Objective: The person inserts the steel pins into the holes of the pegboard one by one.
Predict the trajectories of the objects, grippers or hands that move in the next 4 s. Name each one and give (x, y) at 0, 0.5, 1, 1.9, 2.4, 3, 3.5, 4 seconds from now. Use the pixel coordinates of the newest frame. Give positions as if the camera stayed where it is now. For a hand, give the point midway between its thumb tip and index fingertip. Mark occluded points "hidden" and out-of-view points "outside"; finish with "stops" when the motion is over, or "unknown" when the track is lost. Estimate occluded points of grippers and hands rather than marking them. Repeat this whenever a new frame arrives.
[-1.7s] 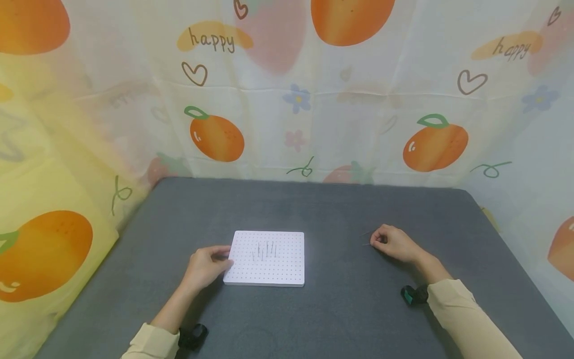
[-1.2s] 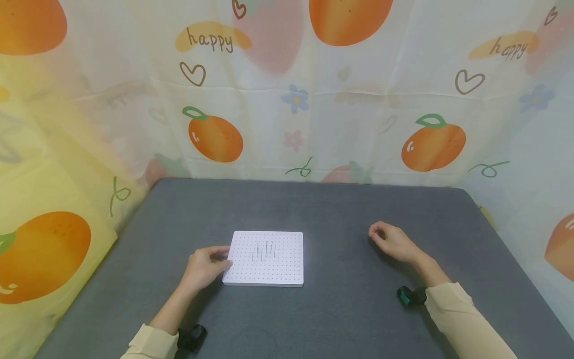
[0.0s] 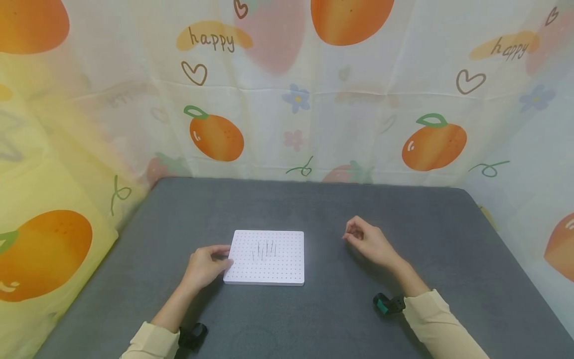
thin steel pin: (343, 239) (327, 241) (311, 244) (286, 252) (279, 257) (274, 261) stops
right hand: (340, 234) (324, 237) (308, 239) (283, 247) (276, 252) (271, 257) stops

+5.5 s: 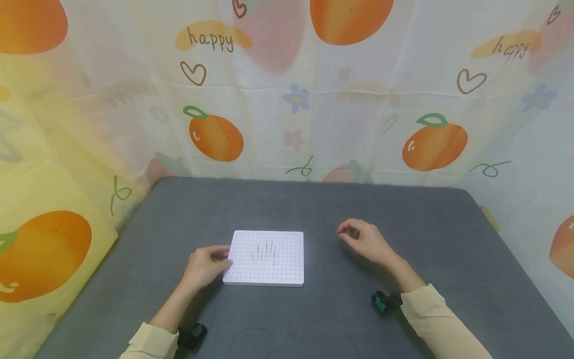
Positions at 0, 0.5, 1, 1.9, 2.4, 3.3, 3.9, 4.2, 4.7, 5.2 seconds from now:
thin steel pin: hidden hidden hidden (363, 233) (364, 234) (365, 229) (356, 231) (347, 232) (332, 235) (316, 242)
right hand: (334, 233) (351, 228) (358, 228) (358, 233) (359, 233) (359, 228) (351, 228) (343, 229) (327, 231) (311, 237)

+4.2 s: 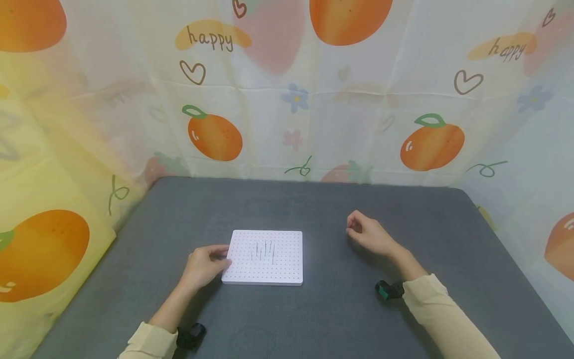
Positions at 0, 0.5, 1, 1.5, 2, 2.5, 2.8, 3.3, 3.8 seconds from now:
thin steel pin: (346, 231) (331, 234) (315, 241) (299, 245) (287, 250) (279, 254) stops
right hand: (342, 229) (326, 231) (310, 236) (296, 240) (284, 245) (276, 249) stops

